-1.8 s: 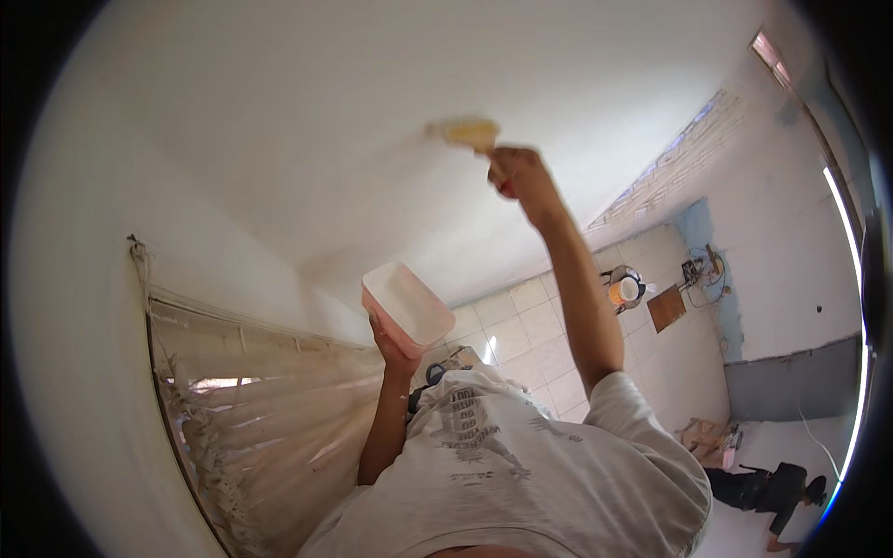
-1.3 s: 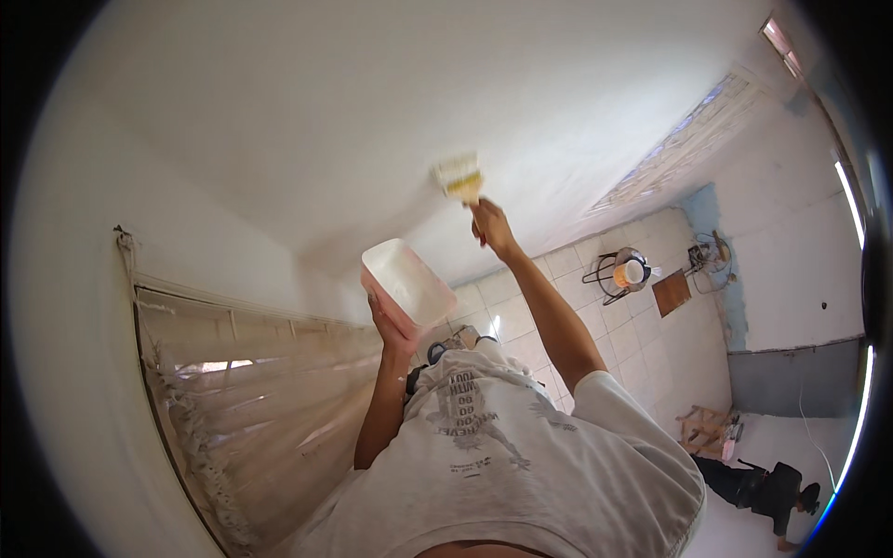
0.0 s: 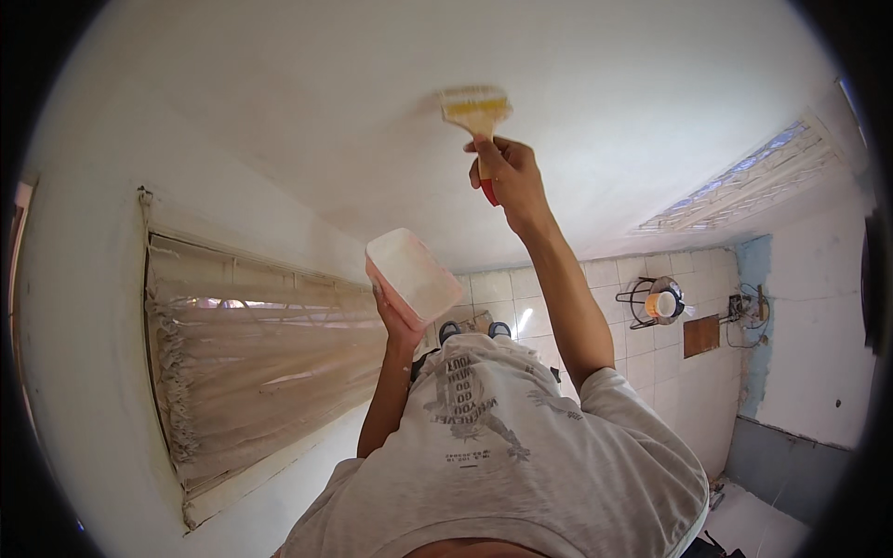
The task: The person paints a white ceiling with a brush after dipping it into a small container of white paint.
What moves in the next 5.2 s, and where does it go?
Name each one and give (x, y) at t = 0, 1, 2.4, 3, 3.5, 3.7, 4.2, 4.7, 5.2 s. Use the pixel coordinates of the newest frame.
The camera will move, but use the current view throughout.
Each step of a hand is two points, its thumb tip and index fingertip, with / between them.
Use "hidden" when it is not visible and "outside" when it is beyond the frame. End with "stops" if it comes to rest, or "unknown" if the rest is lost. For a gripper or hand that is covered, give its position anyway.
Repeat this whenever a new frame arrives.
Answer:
wide wooden paintbrush with yellow band: (479, 121) (474, 71) (487, 230) (480, 149) (507, 240) (540, 235) (533, 265) (528, 287) (517, 282)
pink plastic paint container: (412, 279) (416, 278) (397, 266) (404, 278) (399, 285) (432, 274) (473, 276) (476, 286) (478, 288)
left hand: (373, 279)/(397, 255) (374, 280)/(397, 253) (359, 268)/(385, 249) (364, 275)/(391, 254) (388, 279)/(416, 252) (417, 264)/(448, 242) (436, 254)/(471, 238) (443, 268)/(477, 259) (444, 273)/(481, 260)
right hand: (480, 134)/(468, 156) (476, 97)/(464, 120) (487, 234)/(482, 241) (487, 171)/(477, 189) (517, 262)/(513, 272) (545, 266)/(543, 263) (572, 293)/(567, 279) (560, 272)/(548, 278) (541, 268)/(531, 274)

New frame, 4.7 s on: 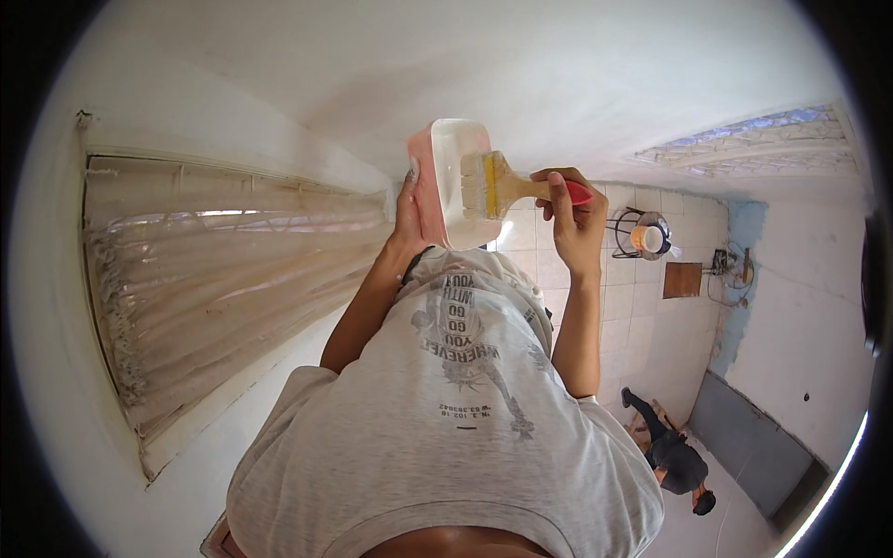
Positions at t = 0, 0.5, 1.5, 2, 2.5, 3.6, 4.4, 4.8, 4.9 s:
wide wooden paintbrush with yellow band: (511, 187) (498, 180) (521, 192) (547, 151) (524, 144) (521, 148) (548, 117) (563, 83) (541, 106)
pink plastic paint container: (451, 184) (453, 186) (448, 187) (425, 193) (386, 227) (380, 241) (391, 241) (397, 238) (399, 237)
left hand: (413, 162)/(453, 154) (414, 167)/(459, 155) (404, 178)/(439, 163) (383, 185)/(427, 171) (350, 227)/(377, 204) (347, 244)/(370, 219) (353, 240)/(379, 222) unknown
right hand: (551, 173)/(536, 180) (528, 167)/(516, 173) (572, 188)/(549, 190) (551, 185)/(542, 176) (525, 152)/(523, 158) (521, 157)/(513, 163) (549, 128)/(539, 138) (566, 98)/(551, 111) (543, 118)/(532, 130)

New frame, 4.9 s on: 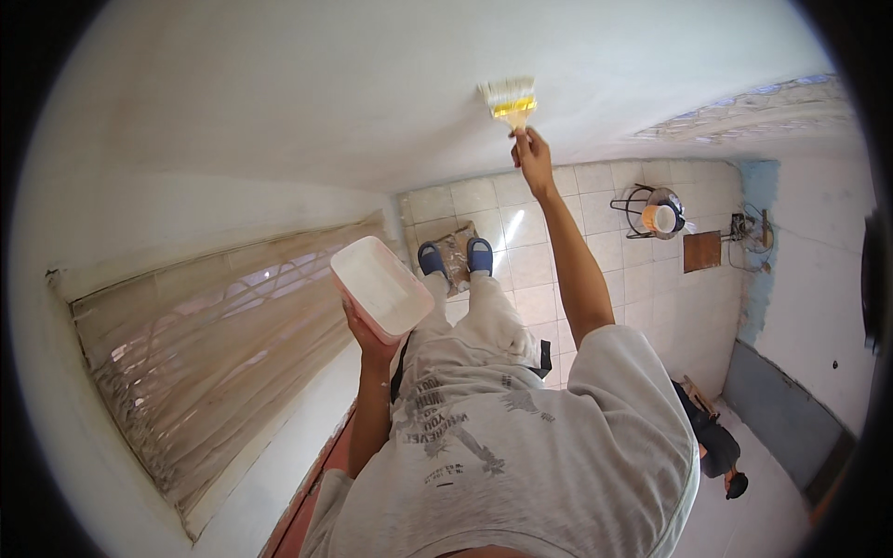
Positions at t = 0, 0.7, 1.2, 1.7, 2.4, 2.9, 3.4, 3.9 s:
wide wooden paintbrush with yellow band: (515, 113) (521, 140) (556, 97) (511, 162) (507, 88) (509, 123) (557, 41) (512, 141)
pink plastic paint container: (381, 289) (376, 303) (396, 277) (385, 298) (384, 265) (368, 233) (377, 204) (356, 213)
left hand: (342, 296)/(367, 268) (340, 310)/(360, 286) (358, 281)/(379, 257) (347, 303)/(369, 277) (343, 274)/(365, 245) (325, 240)/(350, 211) (326, 207)/(358, 181) (308, 220)/(336, 190)
right hand: (518, 127)/(509, 142) (522, 151)/(516, 158) (564, 116)/(546, 119) (512, 166)/(507, 176) (514, 109)/(506, 122) (510, 134)/(503, 147) (564, 68)/(542, 91) (512, 147)/(508, 159)

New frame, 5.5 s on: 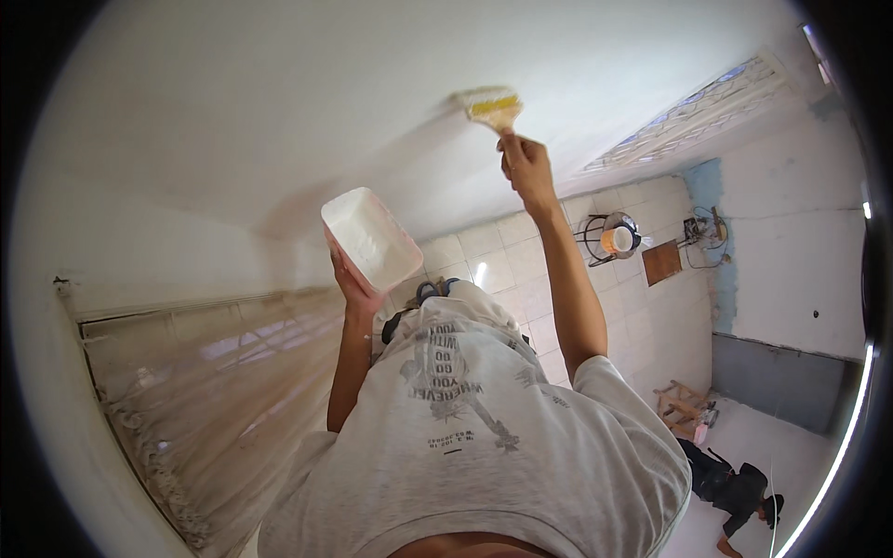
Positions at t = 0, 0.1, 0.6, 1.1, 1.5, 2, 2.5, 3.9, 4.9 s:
wide wooden paintbrush with yellow band: (498, 117) (510, 96) (462, 187) (466, 242) (448, 252) (473, 247) (484, 187) (494, 115) (479, 173)
pink plastic paint container: (371, 241) (370, 242) (369, 242) (407, 241) (416, 245) (405, 235) (392, 231) (373, 226) (369, 239)
left hand: (329, 242)/(361, 216) (329, 245)/(358, 222) (322, 250)/(349, 228) (370, 229)/(403, 215) (380, 236)/(412, 226) (366, 222)/(399, 199) (353, 228)/(391, 207) (338, 229)/(363, 204) (331, 238)/(359, 215)
right hand: (504, 131)/(496, 160) (515, 117)/(504, 147) (465, 193)/(468, 212) (488, 241)/(494, 240) (469, 247)/(475, 246) (489, 261)/(484, 262) (485, 198)/(486, 212) (500, 132)/(497, 151) (479, 183)/(478, 198)

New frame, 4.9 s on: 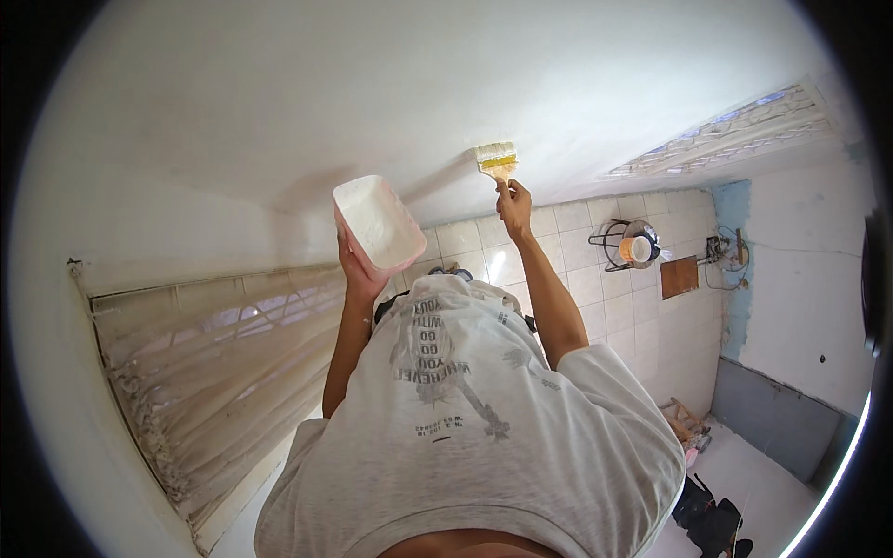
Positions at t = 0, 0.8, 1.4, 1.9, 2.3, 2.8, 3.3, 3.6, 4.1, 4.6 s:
wide wooden paintbrush with yellow band: (500, 167) (491, 162) (501, 132) (524, 110) (497, 186) (481, 168) (523, 83) (493, 154) (491, 147) (521, 78)
right hand: (499, 178)/(496, 193) (490, 173)/(488, 186) (500, 144)/(495, 164) (522, 129)/(516, 145) (496, 190)/(492, 202) (484, 176)/(477, 192) (526, 110)/(509, 133) (491, 167)/(485, 184) (495, 155)/(489, 170) (522, 105)/(512, 122)

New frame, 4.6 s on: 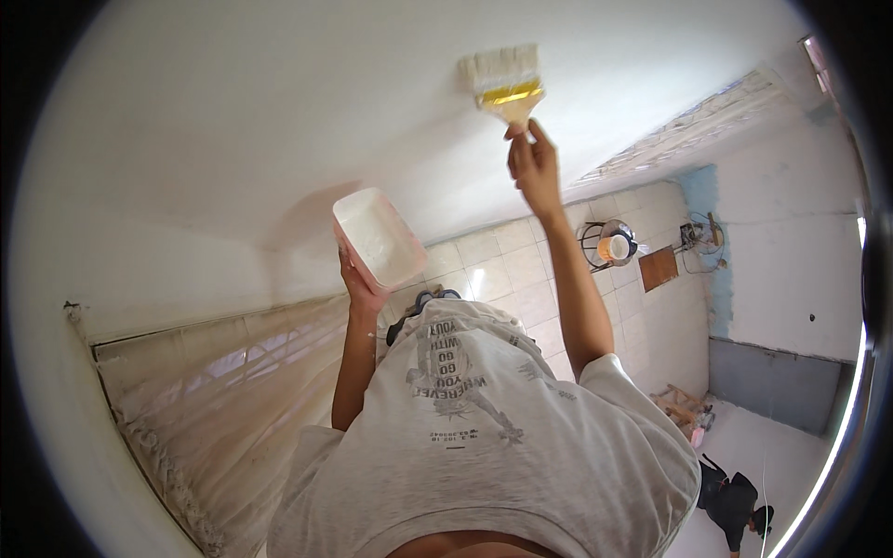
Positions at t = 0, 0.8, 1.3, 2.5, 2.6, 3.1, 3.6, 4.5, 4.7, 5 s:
wide wooden paintbrush with yellow band: (512, 102) (479, 155) (507, 140) (500, 162) (494, 191) (540, 127) (502, 151) (484, 176) (477, 181) (460, 215)
pink plastic paint container: (378, 241) (377, 268) (400, 262) (397, 275) (392, 280) (392, 284) (389, 297) (381, 307) (379, 313) (369, 322)
left hand: (341, 241)/(368, 220) (339, 270)/(368, 246) (358, 266)/(384, 241) (358, 277)/(384, 252) (353, 282)/(379, 258) (355, 292)/(377, 265) (360, 304)/(369, 278) (351, 317)/(367, 290) (351, 322)/(363, 298) (355, 329)/(356, 307)
right hand: (515, 127)/(505, 143) (486, 166)/(479, 185) (510, 157)/(506, 169) (507, 175)/(504, 188) (499, 197)/(497, 212) (545, 140)/(533, 157) (506, 166)/(501, 173) (491, 192)/(480, 204) (482, 196)/(476, 203) (465, 217)/(463, 232)

